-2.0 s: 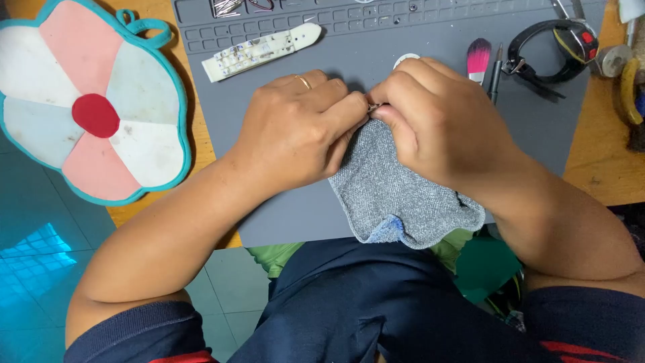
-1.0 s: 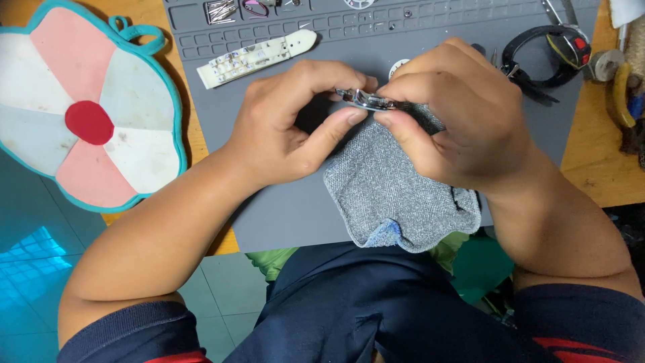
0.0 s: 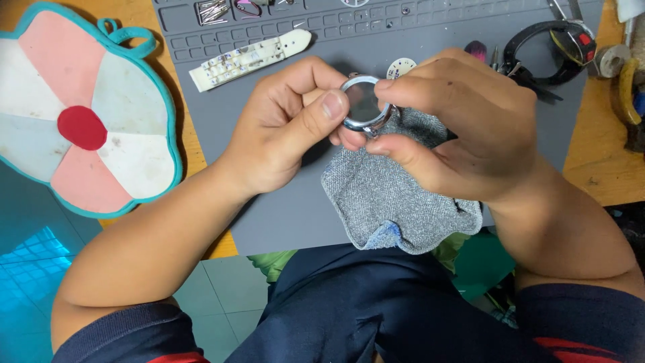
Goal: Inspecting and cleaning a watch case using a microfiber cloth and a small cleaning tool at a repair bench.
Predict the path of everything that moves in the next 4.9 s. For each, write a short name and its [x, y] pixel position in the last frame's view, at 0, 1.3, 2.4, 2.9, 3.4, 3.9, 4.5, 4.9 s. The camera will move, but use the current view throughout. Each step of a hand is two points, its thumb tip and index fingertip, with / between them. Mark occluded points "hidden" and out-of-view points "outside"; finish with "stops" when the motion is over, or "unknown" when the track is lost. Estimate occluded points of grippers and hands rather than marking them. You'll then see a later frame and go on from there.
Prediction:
silver watch case: [365, 104] [371, 127] [375, 160] [380, 179] [376, 182] [379, 179] [384, 179] [380, 183]
round clear watch glass: [364, 102] [369, 123] [376, 163] hidden hidden hidden hidden hidden
left hand: [342, 102]/[351, 106] [346, 120]/[339, 122] [362, 145]/[354, 157] [361, 150]/[336, 153] [358, 155]/[333, 150] [360, 155]/[336, 147] [356, 144]/[333, 145] [354, 139]/[331, 140]
right hand: [370, 137]/[382, 97] [392, 111]/[382, 98] [384, 149]/[381, 148] [376, 200]/[380, 167] [369, 187]/[377, 167] [373, 179]/[375, 160] [374, 187]/[375, 161] [373, 186]/[370, 163]

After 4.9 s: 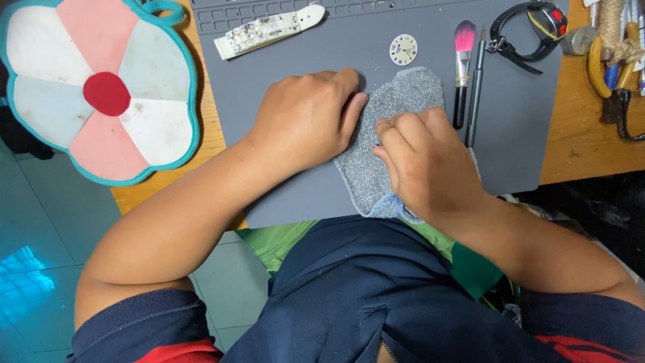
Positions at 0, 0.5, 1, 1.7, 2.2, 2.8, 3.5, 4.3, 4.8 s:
silver watch case: [384, 143] [394, 138] [380, 74] [371, 89] [373, 85] [375, 92] [366, 85] [369, 88] [370, 52]
left hand: [361, 98]/[340, 102] [372, 87]/[356, 90] [369, 74]/[382, 56] [367, 90]/[359, 88] [364, 83]/[350, 89] [344, 92]/[349, 99] [365, 90]/[363, 73] [365, 92]/[371, 88] [362, 58]/[363, 61]
right hand: [377, 148]/[375, 123] [382, 149]/[383, 118] [396, 59]/[388, 45] [381, 93]/[382, 85] [384, 93]/[385, 88] [380, 97]/[388, 96] [384, 91]/[388, 88] [382, 96]/[385, 93] [378, 75]/[395, 32]

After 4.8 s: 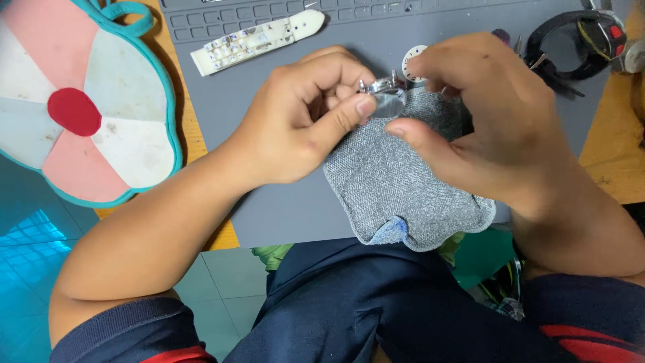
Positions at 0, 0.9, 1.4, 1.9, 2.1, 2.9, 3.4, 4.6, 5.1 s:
silver watch case: [383, 94] [385, 87] [374, 48] [375, 56] [369, 49] [386, 70] [398, 84] [400, 112] [398, 105]
round clear watch glass: [385, 104] [401, 118] [386, 139] [388, 131] [395, 123] [410, 77] hidden hidden hidden
thin translucent gasket ring: hidden hidden hidden [392, 91] [397, 77] hidden hidden hidden hidden
left hand: [373, 102]/[374, 102] [355, 79]/[379, 94] [351, 64]/[372, 43] [358, 63]/[379, 53] [345, 53]/[366, 48] [364, 81]/[382, 62] [372, 98]/[396, 76] [388, 127]/[400, 106] [384, 117]/[398, 95]
right hand: [392, 119]/[417, 70] [411, 111]/[419, 103] [408, 131]/[403, 136] [409, 129]/[407, 127] [405, 123]/[408, 125] [411, 80]/[425, 59] [401, 88]/[422, 52] [408, 133]/[420, 97] [412, 121]/[417, 83]

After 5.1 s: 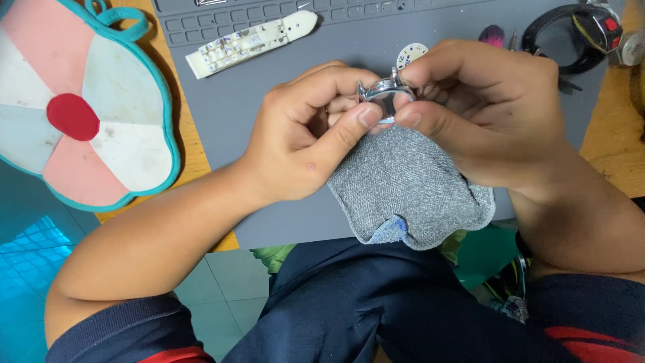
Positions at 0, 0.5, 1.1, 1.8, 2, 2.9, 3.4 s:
silver watch case: [387, 101] [387, 96] [387, 98] [386, 99] [387, 100] [387, 88] [380, 86]
left hand: [373, 113]/[386, 91] [370, 109]/[386, 86] [371, 112]/[386, 86] [371, 109]/[386, 90] [371, 113]/[387, 91] [356, 95]/[387, 85] [367, 97]/[388, 104]
right hand: [403, 117]/[407, 79] [421, 95]/[405, 66] [407, 105]/[401, 70] [403, 107]/[402, 70] [404, 109]/[401, 69] [404, 91]/[408, 36] [430, 92]/[458, 89]

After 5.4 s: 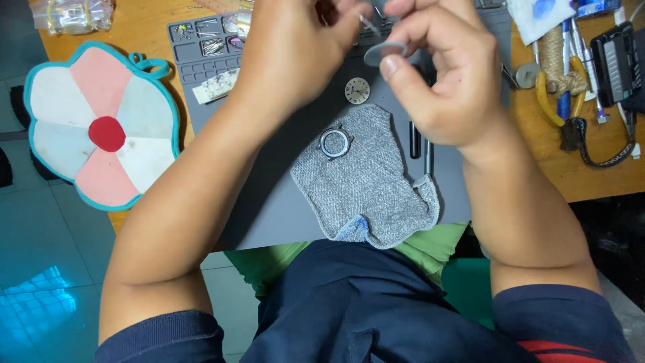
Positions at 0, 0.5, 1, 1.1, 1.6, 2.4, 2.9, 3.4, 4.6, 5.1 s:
round clear watch glass: [385, 53] [353, 88] [355, 70] [353, 73] [351, 75] [350, 77] [345, 73] [341, 80] [339, 75] [336, 81]
thin translucent gasket ring: [369, 25] [336, 87] [358, 73] [356, 73] [352, 76] [348, 76] [345, 73] [341, 80] [339, 75] [336, 82]
left hand: [363, 24]/[345, 45] [333, 98]/[328, 97] [328, 84]/[335, 62] [325, 83]/[335, 52] [333, 91]/[335, 87] [336, 93]/[336, 81] [327, 82]/[330, 78] [328, 84]/[329, 74] [323, 82]/[321, 74] [327, 81]/[331, 72]
right hand: [390, 53]/[391, 52] [352, 93]/[352, 82] [355, 76]/[362, 47] [356, 77]/[365, 48] [356, 77]/[369, 54] [356, 75]/[364, 61] [361, 74]/[359, 58] [353, 73]/[357, 72] [354, 75]/[357, 76] [355, 76]/[354, 71]

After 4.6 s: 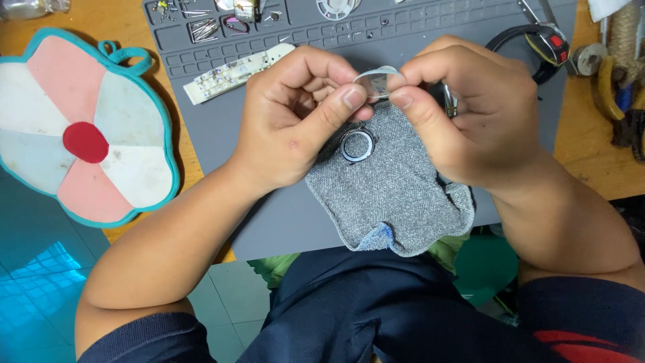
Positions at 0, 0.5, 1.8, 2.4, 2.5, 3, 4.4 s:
round clear watch glass: [378, 86] [375, 96] [380, 111] [372, 88] [371, 87] [374, 90] [382, 107]
thin translucent gasket ring: [378, 86] [375, 97] [380, 111] [372, 88] [371, 87] [374, 90] [382, 108]
left hand: [358, 98]/[355, 86] [367, 101]/[371, 88] [375, 118]/[370, 110] [357, 94]/[349, 83] [356, 91]/[349, 83] [361, 97]/[354, 87] [369, 117]/[370, 101]
right hand: [397, 85]/[399, 86] [398, 87]/[396, 79] [390, 103]/[395, 103] [388, 96]/[393, 97] [397, 89]/[397, 88] [394, 89]/[394, 99] [406, 108]/[403, 97]

